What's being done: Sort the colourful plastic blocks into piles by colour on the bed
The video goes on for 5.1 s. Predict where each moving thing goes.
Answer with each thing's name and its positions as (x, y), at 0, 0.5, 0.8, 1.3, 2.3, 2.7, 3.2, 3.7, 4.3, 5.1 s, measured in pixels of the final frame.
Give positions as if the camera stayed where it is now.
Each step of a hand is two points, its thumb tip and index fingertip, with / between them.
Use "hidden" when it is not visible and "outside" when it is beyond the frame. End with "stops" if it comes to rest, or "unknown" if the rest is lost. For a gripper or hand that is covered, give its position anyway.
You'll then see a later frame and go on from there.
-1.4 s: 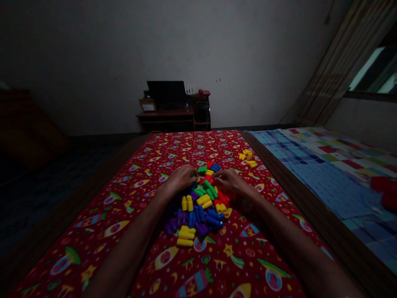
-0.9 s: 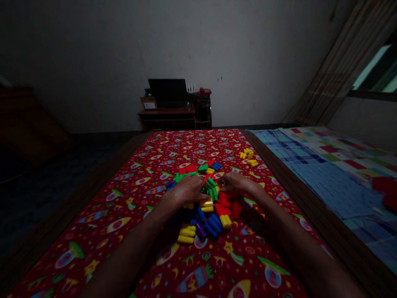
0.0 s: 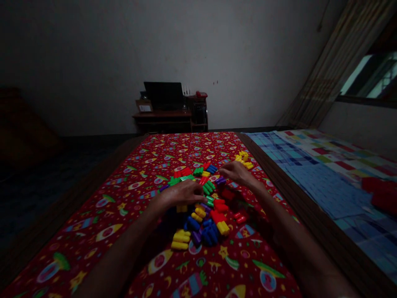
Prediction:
yellow plastic block: (198, 214) (219, 181) (227, 168) (232, 167) (240, 165) (240, 165) (240, 165) hidden hidden hidden
yellow plastic block: (203, 180) (203, 180) (201, 178) (197, 174) hidden hidden hidden hidden hidden hidden
yellow plastic block: (182, 208) (182, 208) (182, 208) (182, 208) (189, 199) (181, 206) (178, 207) (239, 158) hidden hidden
yellow plastic block: (206, 174) (206, 174) (206, 174) (206, 174) (206, 174) (206, 174) (206, 174) (206, 174) (222, 166) (243, 156)
left hand: (205, 198)/(199, 201) (189, 177)/(192, 173) (192, 183)/(191, 180) (195, 173)/(194, 176) (188, 190)/(187, 193) (183, 177)/(184, 179) (183, 172)/(185, 169) (176, 170)/(181, 173) stops
right hand: (220, 172)/(221, 179) (201, 207)/(195, 203) (227, 165)/(226, 166) (224, 164)/(220, 160) (207, 178)/(203, 178) (190, 208)/(191, 202) (179, 218)/(174, 210) (236, 161)/(237, 158) (206, 173)/(208, 173) (245, 152)/(244, 152)

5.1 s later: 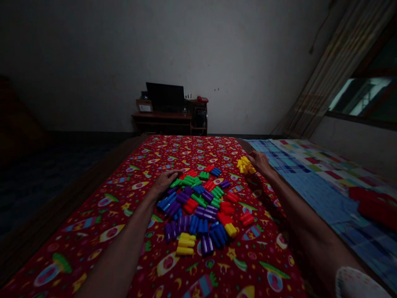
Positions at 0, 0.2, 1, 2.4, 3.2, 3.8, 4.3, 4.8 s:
yellow plastic block: (231, 230) (231, 230) hidden (250, 167) hidden hidden hidden hidden
yellow plastic block: (186, 244) (186, 244) (186, 244) (186, 244) (214, 200) (228, 177) hidden hidden
right hand: (248, 157)/(247, 158) (236, 179)/(235, 183) (228, 222)/(217, 212) (252, 165)/(252, 163) (177, 264)/(172, 252) (228, 173)/(225, 173) unknown

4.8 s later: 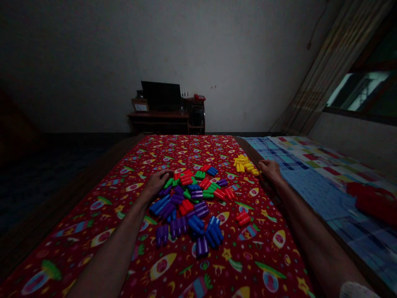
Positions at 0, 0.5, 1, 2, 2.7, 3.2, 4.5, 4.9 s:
right hand: (259, 163)/(258, 163) (260, 166)/(257, 164) (257, 166)/(252, 158) (249, 166)/(245, 163) (254, 164)/(254, 163) unknown

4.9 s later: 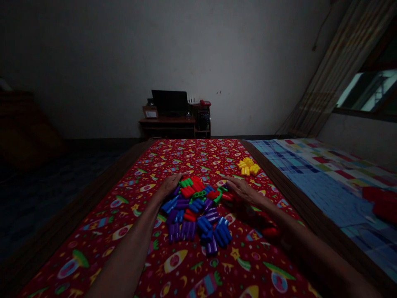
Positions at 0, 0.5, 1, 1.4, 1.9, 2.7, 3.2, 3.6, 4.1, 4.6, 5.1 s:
pile of mixed colourful blocks: (197, 210) (201, 216) (190, 220) (190, 223) (185, 215) stops
purple plastic block: hidden (229, 186) (225, 182) (222, 180) (218, 177) (217, 169) stops
purple plastic block: hidden hidden hidden hidden hidden hidden hidden (199, 194) (223, 166) stops
purple plastic block: hidden hidden hidden hidden hidden hidden hidden hidden (205, 212) (210, 198) (214, 185)
left hand: (183, 173)/(189, 176) (186, 188)/(190, 181) (224, 252)/(229, 238) (182, 192)/(187, 185) (168, 186)/(174, 183) (164, 187)/(170, 183) stops
right hand: (225, 183)/(218, 179) (267, 250)/(259, 226) (210, 186)/(204, 186) (207, 185)/(203, 179) (219, 175)/(217, 177) (222, 181)/(216, 176) (199, 214)/(201, 210) (202, 190)/(208, 195) (226, 170)/(226, 174) (204, 214)/(203, 211) (217, 181)/(220, 184)

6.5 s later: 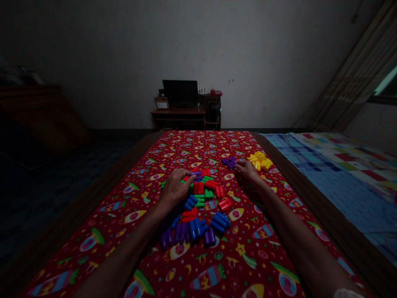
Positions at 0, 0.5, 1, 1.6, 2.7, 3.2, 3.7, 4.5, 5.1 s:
pile of mixed colourful blocks: (196, 209) (196, 209) (196, 209) (196, 209) (186, 206) (201, 203) stops
purple plastic block: (197, 175) (206, 177) (231, 159) (231, 158) (231, 158) hidden hidden hidden hidden
purple plastic block: (182, 232) (182, 232) (182, 232) (182, 232) (190, 200) (230, 160) (230, 160) (232, 161) hidden
purple plastic block: hidden hidden hidden hidden hidden (182, 202) (182, 202) (202, 177) (233, 156)
purple plastic block: hidden hidden hidden hidden hidden (162, 225) (162, 225) (192, 208) (212, 196)
left hand: (194, 174)/(192, 178) (200, 177)/(200, 179) (193, 188)/(197, 183) (178, 178)/(181, 173) (188, 190)/(191, 180) (177, 174)/(178, 169) (178, 194)/(179, 190) (197, 182)/(198, 176) (209, 200)/(211, 195)
right hand: (235, 165)/(237, 170) (208, 180)/(208, 184) (233, 162)/(229, 162) (203, 206)/(201, 209) (196, 212)/(198, 210) (231, 160)/(229, 165) (236, 166)/(231, 163) (205, 182)/(205, 183) (238, 159)/(232, 157)

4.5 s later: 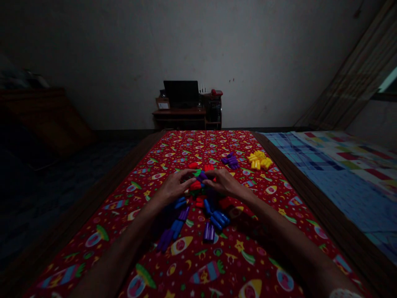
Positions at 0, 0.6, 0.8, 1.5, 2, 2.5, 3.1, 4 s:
purple plastic block: (202, 175) (233, 155) (233, 155) (233, 155) hidden hidden hidden hidden
purple plastic block: (192, 206) (212, 195) (213, 198) (227, 171) (234, 157) hidden hidden hidden
purple plastic block: (183, 214) (183, 214) (183, 214) (183, 214) (191, 200) (198, 178) (233, 156) (232, 156)
left hand: (197, 180)/(198, 175) (209, 198)/(211, 193) (199, 195)/(201, 194) (180, 210)/(185, 206) (191, 202)/(188, 201) (199, 181)/(196, 181) (187, 191)/(189, 186) (175, 195)/(176, 190)
right hand: (205, 180)/(205, 182) (238, 158)/(232, 157) (222, 171)/(218, 175) (219, 185)/(212, 186) (238, 156)/(235, 152) (224, 160)/(219, 161) (239, 157)/(235, 157) (203, 238)/(191, 230)

